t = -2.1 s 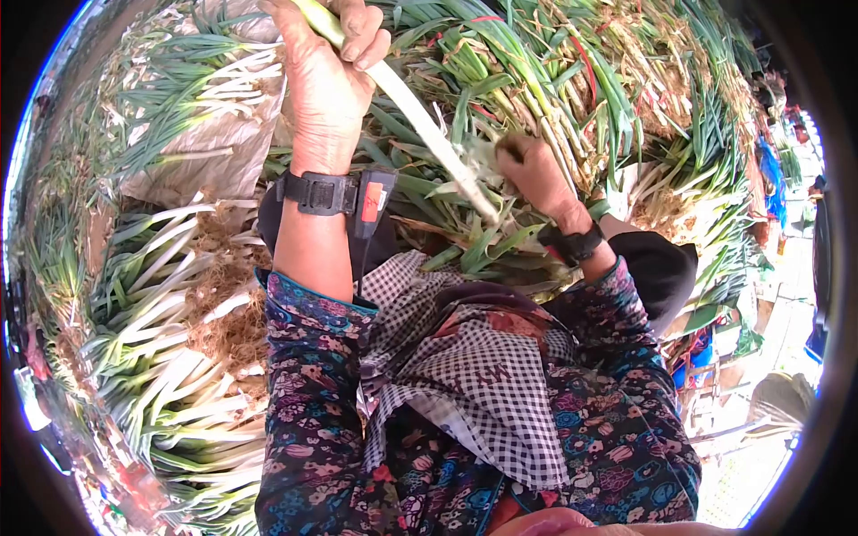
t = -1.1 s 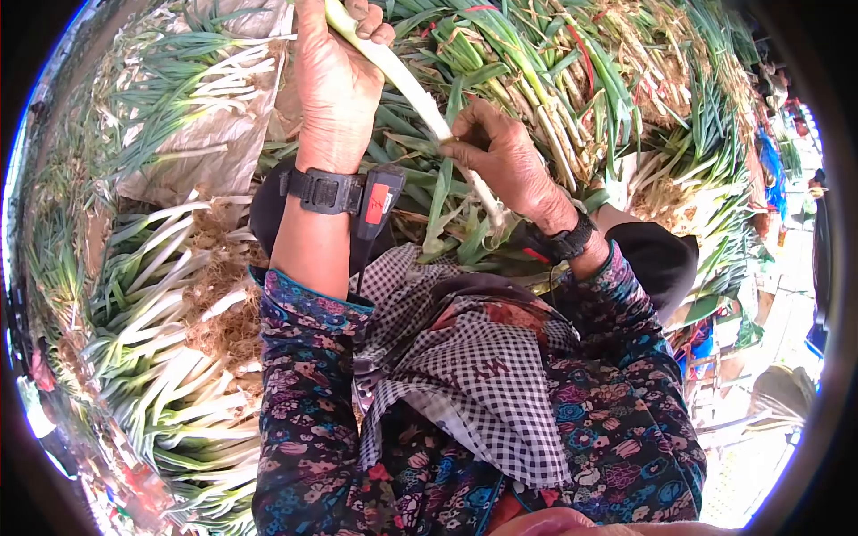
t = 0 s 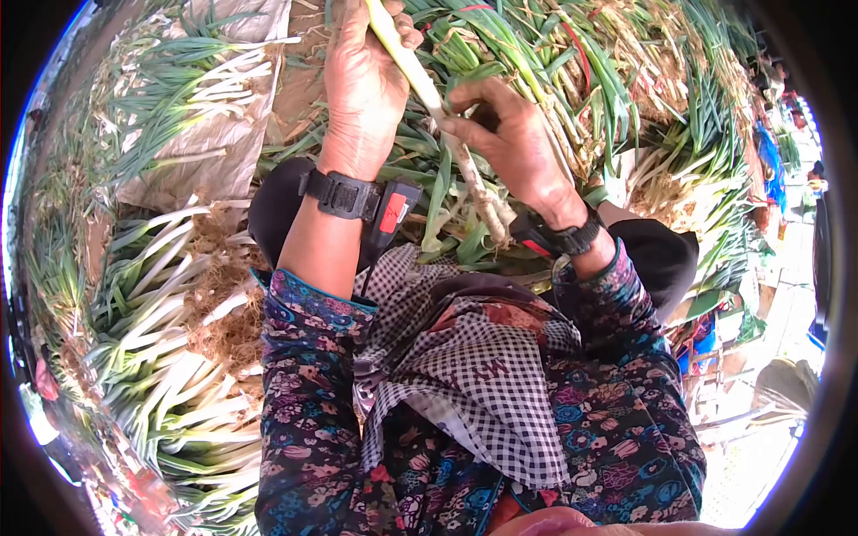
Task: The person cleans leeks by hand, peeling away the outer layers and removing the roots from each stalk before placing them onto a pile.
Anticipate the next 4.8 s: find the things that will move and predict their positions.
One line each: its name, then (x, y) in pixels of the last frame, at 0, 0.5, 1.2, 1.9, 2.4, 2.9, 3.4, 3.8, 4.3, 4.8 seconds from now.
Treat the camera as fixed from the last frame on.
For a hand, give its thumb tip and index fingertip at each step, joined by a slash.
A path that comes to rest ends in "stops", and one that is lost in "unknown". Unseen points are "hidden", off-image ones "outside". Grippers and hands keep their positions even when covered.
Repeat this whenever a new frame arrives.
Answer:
leek with long white stalk: (413, 70) (408, 75) (386, 71) (429, 71) (394, 67) (366, 73) (362, 88) (325, 72) (348, 67) (345, 79)
left hand: outside outside outside outside outside (243, 7)/outside (211, 26)/(237, 19) (193, 48)/(231, 25) (224, 26)/(271, 6) (217, 30)/(265, 0)
right hand: (448, 124)/(456, 100) (484, 108)/(477, 114) (471, 144)/(468, 145) (445, 90)/(434, 106) (504, 115)/(497, 110) (523, 186)/(524, 181) (526, 181)/(507, 194) (524, 162)/(522, 152) (440, 126)/(436, 127) (502, 143)/(493, 143)

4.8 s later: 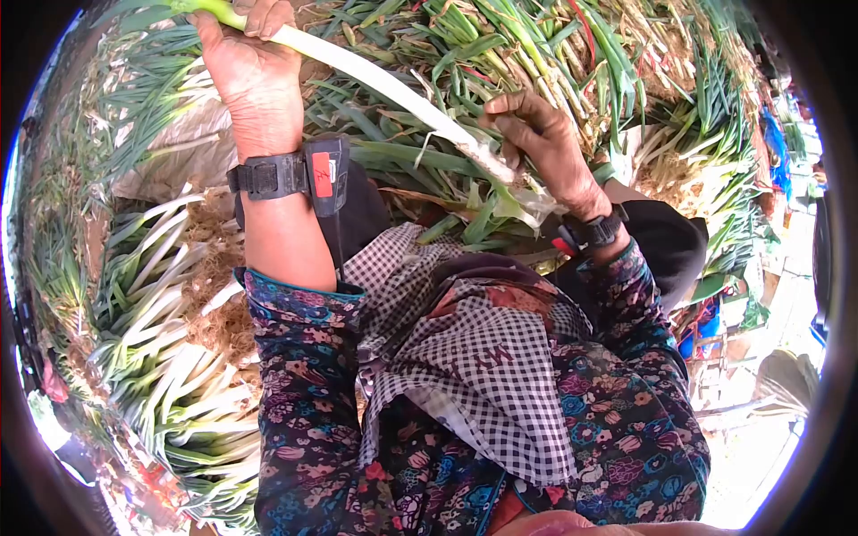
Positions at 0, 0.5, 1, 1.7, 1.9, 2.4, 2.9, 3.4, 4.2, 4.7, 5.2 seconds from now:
leek with long white stalk: (328, 54) (330, 53) (319, 48) (320, 35) (317, 32) (372, 23) (343, 28) (361, 23) (344, 35) (323, 30) (349, 34)
left hand: (188, 16)/outside (203, 25)/(232, 11) (203, 27)/(227, 13) (218, 20)/(249, 10) (222, 18)/(254, 9) outside outside outside outside outside outside
right hand: (503, 116)/(493, 116) (522, 115)/(516, 111) (537, 114)/(542, 102) (460, 110)/(470, 98) (460, 108)/(468, 97) (469, 102)/(471, 110) (531, 140)/(535, 130) (464, 124)/(475, 111) (483, 160)/(488, 146) (474, 126)/(481, 125) (470, 136)/(471, 133)

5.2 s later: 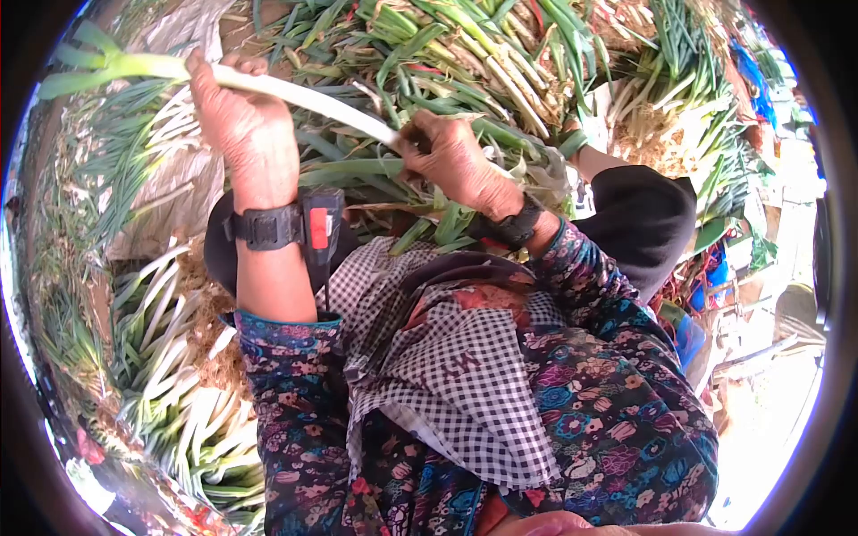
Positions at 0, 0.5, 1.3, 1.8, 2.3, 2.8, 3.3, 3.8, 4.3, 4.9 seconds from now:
leek with long white stalk: (255, 82) (253, 86) (245, 91) (253, 96) (252, 98) (240, 116) (239, 104) (253, 107) (288, 95) (291, 19)
left hand: (194, 55)/(209, 57) (162, 74)/(202, 37) (156, 96)/(204, 48) (144, 71)/(208, 13) (158, 60)/(223, 28) (112, 103)/(164, 89) (132, 89)/(187, 78) (177, 73)/(204, 55) (251, 48)/(270, 50) (288, 10)/(304, 20)
right hand: (404, 144)/(406, 140) (436, 120)/(425, 130) (437, 140)/(435, 130) (423, 168)/(412, 170) (402, 180)/(397, 180) (451, 140)/(437, 155) (424, 196)/(420, 174) (441, 209)/(427, 172) (475, 198)/(469, 176) (443, 233)/(438, 224)

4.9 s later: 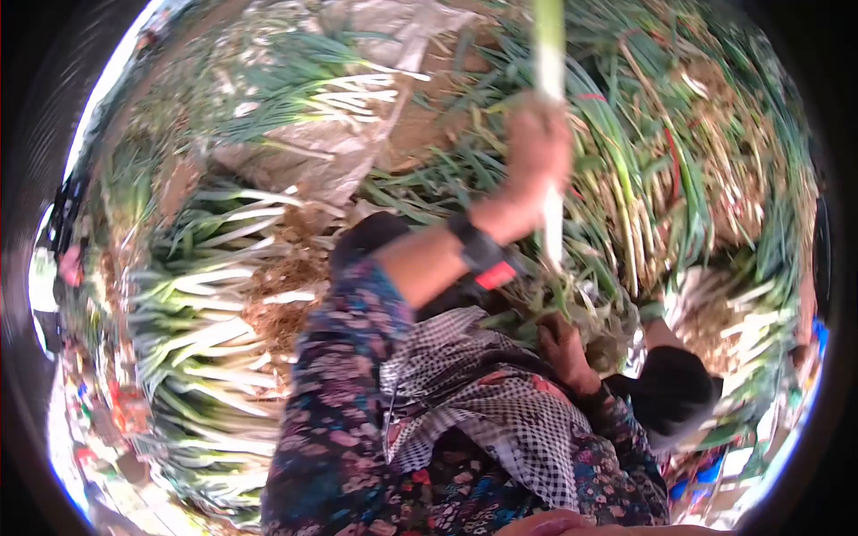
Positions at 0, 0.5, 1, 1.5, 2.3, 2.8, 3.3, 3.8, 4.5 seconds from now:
leek with long white stalk: (550, 114) (302, 84) stops
leek with broad green leaves: hidden hidden (615, 214) (656, 184) (575, 179) (549, 167) (543, 165) (557, 161) (531, 162)
left hand: (552, 107)/(557, 121) (456, 77)/(458, 75) (599, 203)/(599, 213) (576, 195)/(578, 204) (540, 78)/(545, 75) (526, 79)/(547, 82) (512, 76)/(538, 73) (513, 78)/(542, 83) (493, 68)/(529, 81)
right hand: (540, 329)/(538, 321) (607, 263)/(607, 264) (610, 263)/(610, 264) (647, 233)/(641, 247) (596, 331)/(604, 316) (580, 181)/(562, 174) (580, 231)/(586, 229) (559, 191)/(577, 171) (558, 278)/(555, 270)

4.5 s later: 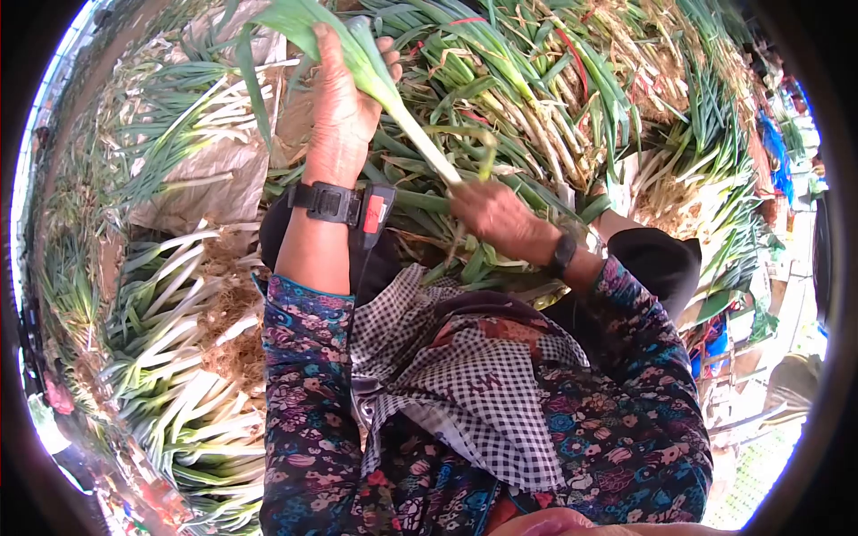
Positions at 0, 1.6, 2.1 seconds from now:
leek with broad green leaves: (394, 107) (427, 116) (446, 128)
left hand: (313, 30)/(368, 26) (357, 38)/(409, 56) (374, 34)/(431, 50)
right hand: (473, 214)/(467, 207) (459, 186)/(462, 181) (464, 177)/(475, 164)

